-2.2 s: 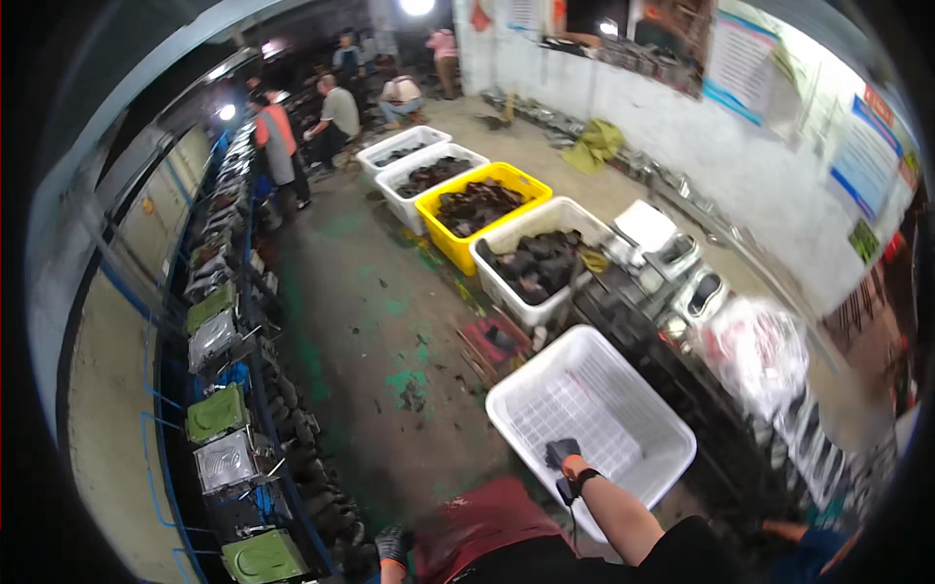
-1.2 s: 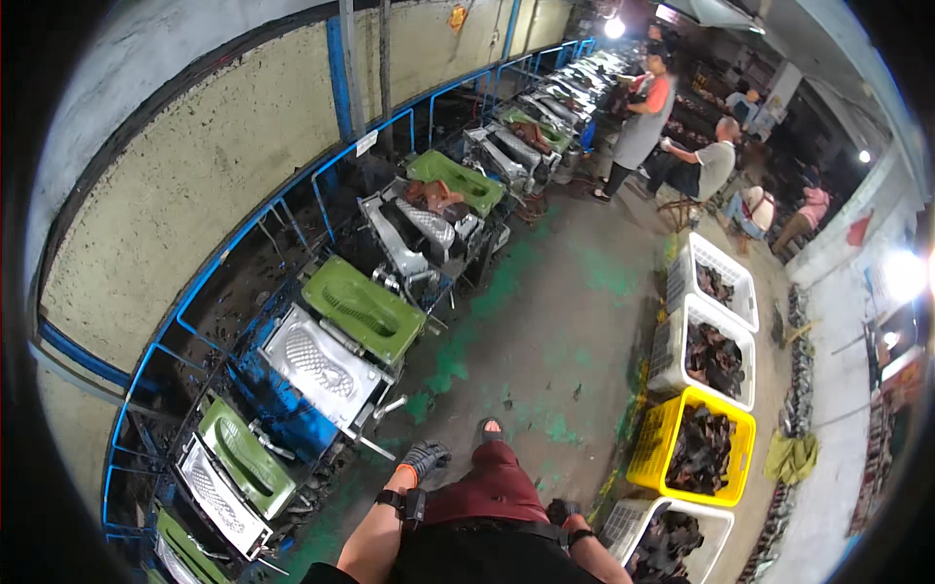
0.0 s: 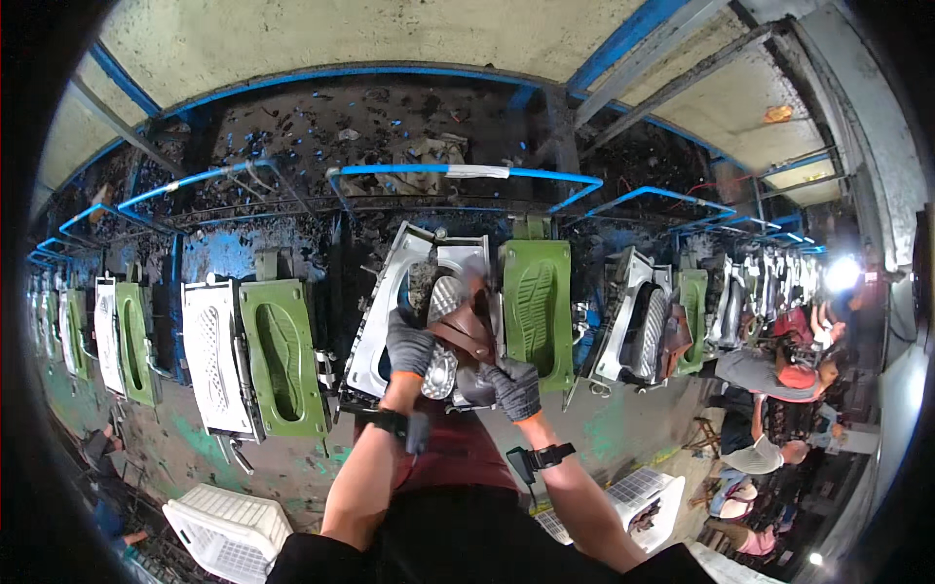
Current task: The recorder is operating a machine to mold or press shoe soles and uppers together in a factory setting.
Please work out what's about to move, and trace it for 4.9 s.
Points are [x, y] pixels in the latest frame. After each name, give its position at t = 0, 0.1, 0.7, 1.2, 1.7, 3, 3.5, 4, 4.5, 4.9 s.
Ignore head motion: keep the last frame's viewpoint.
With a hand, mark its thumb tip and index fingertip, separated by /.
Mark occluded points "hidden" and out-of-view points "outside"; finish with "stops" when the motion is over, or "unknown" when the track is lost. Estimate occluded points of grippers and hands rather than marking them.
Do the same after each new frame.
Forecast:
brown shoe upper with black insole: [466, 321] [475, 310] [405, 346] [440, 341] [434, 323] [453, 316] [443, 315] [467, 318] [458, 329] [458, 329]
textured metal shoe last: [441, 333] [440, 337] [419, 412] hidden hidden hidden hidden hidden hidden hidden
left hand: [441, 318]/[430, 299] [449, 322]/[420, 282] [401, 375]/[399, 363] [429, 327]/[422, 314] [432, 326]/[417, 318] [458, 331]/[444, 301] [478, 321]/[463, 285] [486, 316]/[467, 278] [391, 341]/[391, 331] [459, 382]/[454, 364]
right hand: [488, 364]/[487, 357] [484, 349]/[487, 347] [409, 403]/[402, 392] [457, 342]/[466, 340] [460, 341]/[469, 338] [429, 423]/[457, 368] [444, 436]/[451, 379] [452, 432]/[448, 418] [473, 433]/[453, 414] [522, 424]/[525, 411]

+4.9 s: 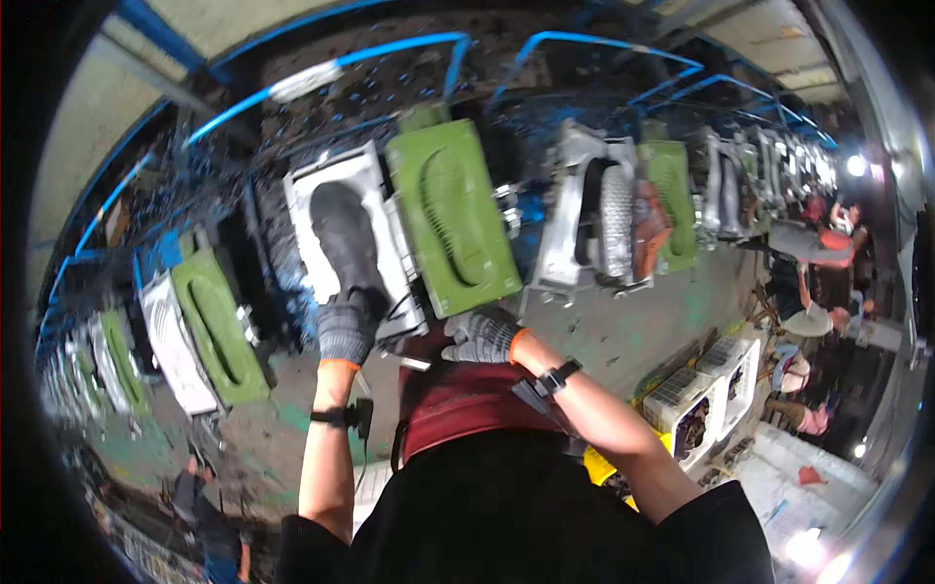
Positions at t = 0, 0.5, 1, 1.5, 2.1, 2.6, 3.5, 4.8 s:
brown shoe upper with black insole: [652, 226] [633, 210] [651, 179] [567, 223] [596, 239] [607, 210] [610, 211] [618, 201]
hinged silver mold frame half: [562, 209] [562, 209] [562, 209] [562, 209] [562, 209] [562, 209] [547, 205] [605, 213]
left hand: [374, 314]/[364, 295] [618, 274]/[621, 262] [601, 196]/[582, 179] [574, 286]/[568, 266] [570, 226]/[565, 229] [583, 200]/[569, 196] [573, 303]/[526, 261] [633, 216]/[618, 176]
right hand: [450, 353]/[456, 336] [633, 277]/[638, 267] [653, 213]/[653, 219] [570, 277]/[569, 278] [595, 240]/[601, 240] [604, 234]/[606, 233] [601, 233]/[591, 219] [611, 324]/[601, 301]

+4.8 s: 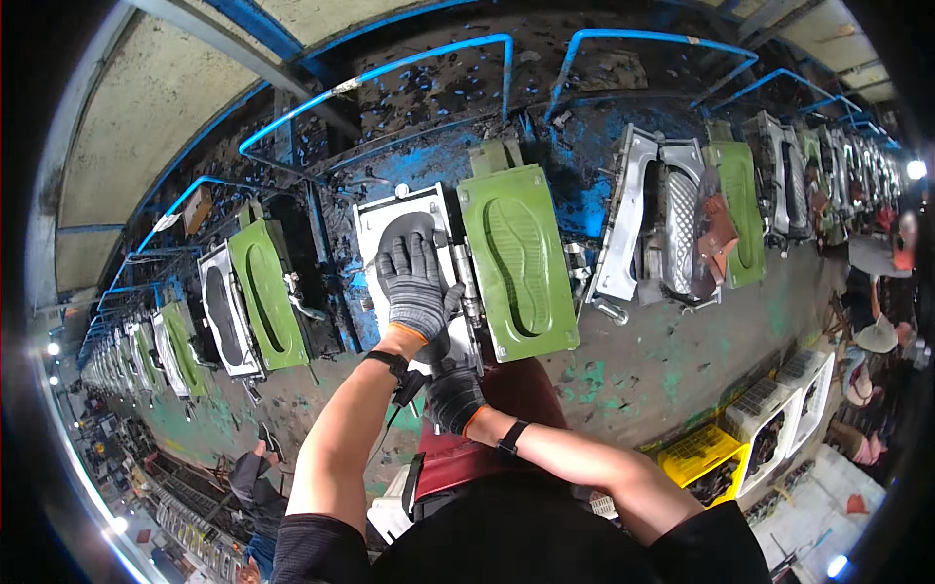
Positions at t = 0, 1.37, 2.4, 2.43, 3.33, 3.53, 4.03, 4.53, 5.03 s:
brown shoe upper with black insole: [716, 234] [716, 234] [744, 173] [740, 171] [682, 244] [708, 211] [684, 220] [674, 221] [695, 223]
left hand: [458, 287]/[426, 239] [471, 328]/[456, 302] [674, 222]/[649, 189] [673, 229]/[649, 198] [643, 233]/[628, 228] [668, 199]/[656, 188] [659, 200]/[638, 193] [660, 230]/[641, 224] [625, 293]/[607, 248]
right hand: [438, 404]/[436, 377] [502, 371]/[508, 364] [718, 211]/[716, 215] [716, 208]/[714, 212] [670, 241]/[675, 242] [694, 221]/[695, 225] [676, 243]/[680, 238] [680, 249]/[680, 245] [661, 220]/[656, 215]

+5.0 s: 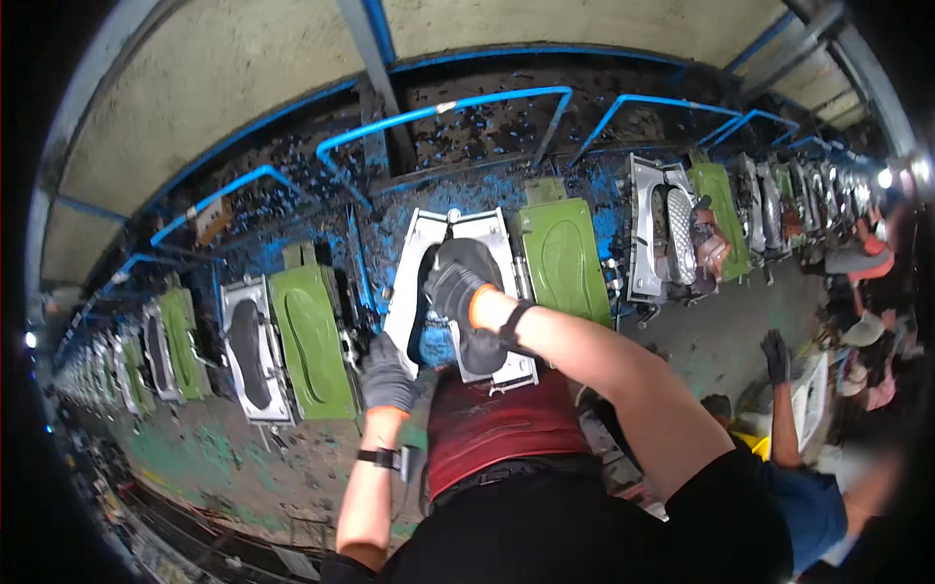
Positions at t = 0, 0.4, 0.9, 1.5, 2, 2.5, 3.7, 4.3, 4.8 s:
brown shoe upper with black insole: [710, 241] [710, 241] [710, 241] [710, 241] [710, 241] [710, 241] [694, 218] [638, 257] [659, 270]
textured metal shoe last: [681, 235] [681, 235] [681, 235] [681, 235] [681, 235] [681, 235] [678, 237] [663, 313] hidden
hinged silver mold frame half: [408, 289] [442, 308] stops
left hand: [413, 371]/[385, 329] [472, 403]/[445, 355] [485, 274]/[469, 245] [513, 303]/[483, 262] [510, 294]/[487, 260] [433, 322]/[429, 312] [677, 226]/[660, 213] [653, 297]/[640, 290] [649, 243]/[640, 244]
right hand: [450, 300]/[449, 294] [466, 300]/[463, 294] [479, 406]/[490, 349] [483, 412]/[481, 393] [504, 410]/[503, 405] [521, 411]/[504, 401] [712, 248]/[709, 247] [636, 303]/[631, 304] [664, 254]/[668, 254]

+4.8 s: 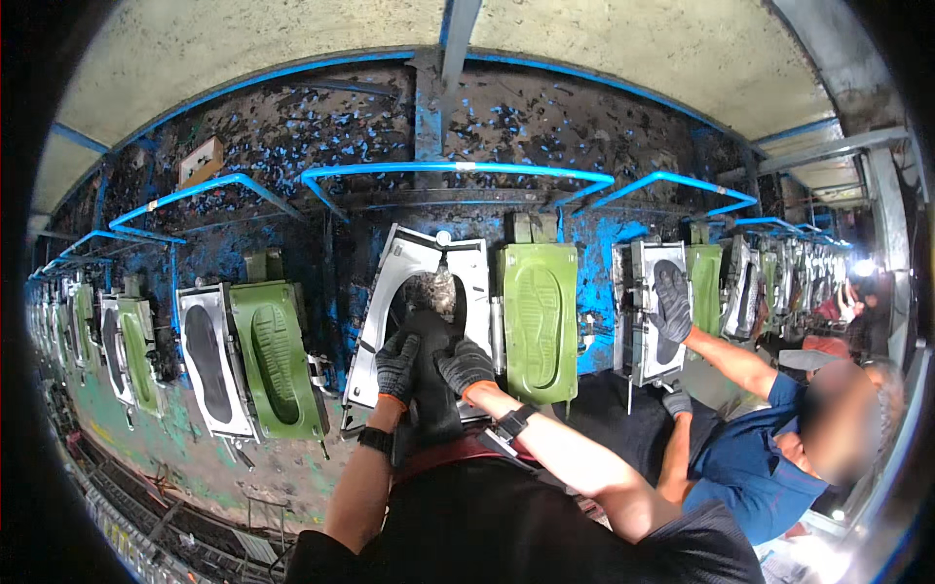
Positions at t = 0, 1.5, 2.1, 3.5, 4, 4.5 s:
brown shoe upper with black insole: [430, 365] [438, 341] [439, 338] [448, 339] stops
hinged silver mold frame half: [375, 315] [376, 321] [408, 340] stops
left hand: [411, 336]/[410, 330] [392, 410]/[356, 371] [442, 317]/[425, 289] [362, 282]/[361, 272] [416, 356]/[401, 336] [471, 339]/[454, 315]
right hand: [435, 350]/[453, 347] [420, 328]/[409, 321] [422, 420]/[439, 368] [455, 446]/[456, 421] [455, 432]/[445, 419] [585, 458]/[582, 455]

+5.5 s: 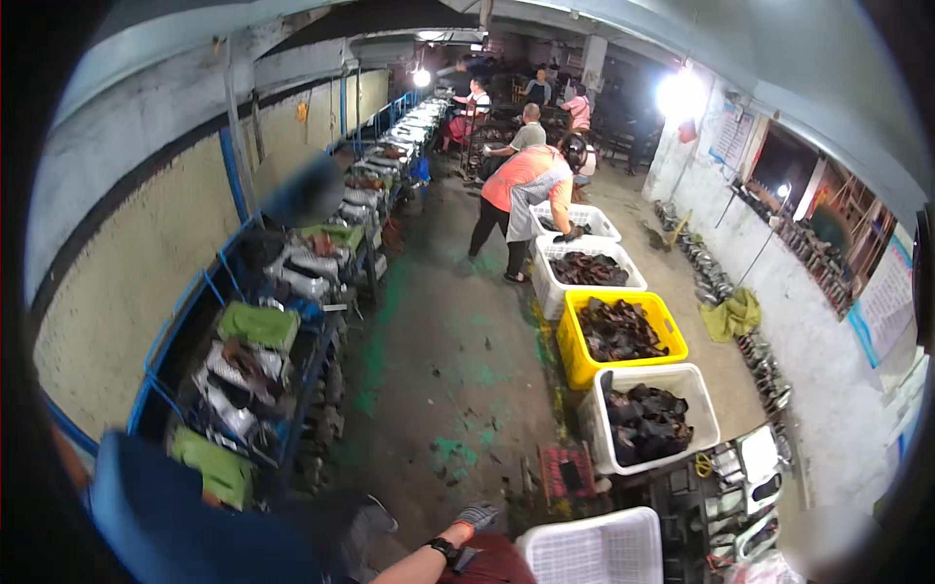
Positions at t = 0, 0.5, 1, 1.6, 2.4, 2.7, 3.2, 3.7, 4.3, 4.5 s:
brown shoe upper with black insole: hidden [362, 185] [362, 185] [356, 193] [330, 193] [337, 209] [350, 210] [358, 210] [350, 202] [351, 207]
textured metal shoe last: hidden [355, 199] [355, 199] [355, 199] [360, 200] [370, 205] [380, 215] hidden hidden hidden
left hand: [492, 517]/[492, 512] [408, 411]/[407, 412] [401, 279]/[399, 282] [382, 198]/[376, 197] [357, 198]/[349, 204] [360, 210]/[354, 212] [371, 217]/[365, 222] [348, 219]/[350, 226] [341, 208]/[336, 216] [355, 214]/[351, 221]
right hand: outside [546, 421]/[540, 428] [469, 273]/[468, 277] [388, 197]/[386, 192] [345, 201]/[348, 203] [360, 211]/[361, 216] [368, 214]/[371, 216] [354, 207]/[359, 210] stops

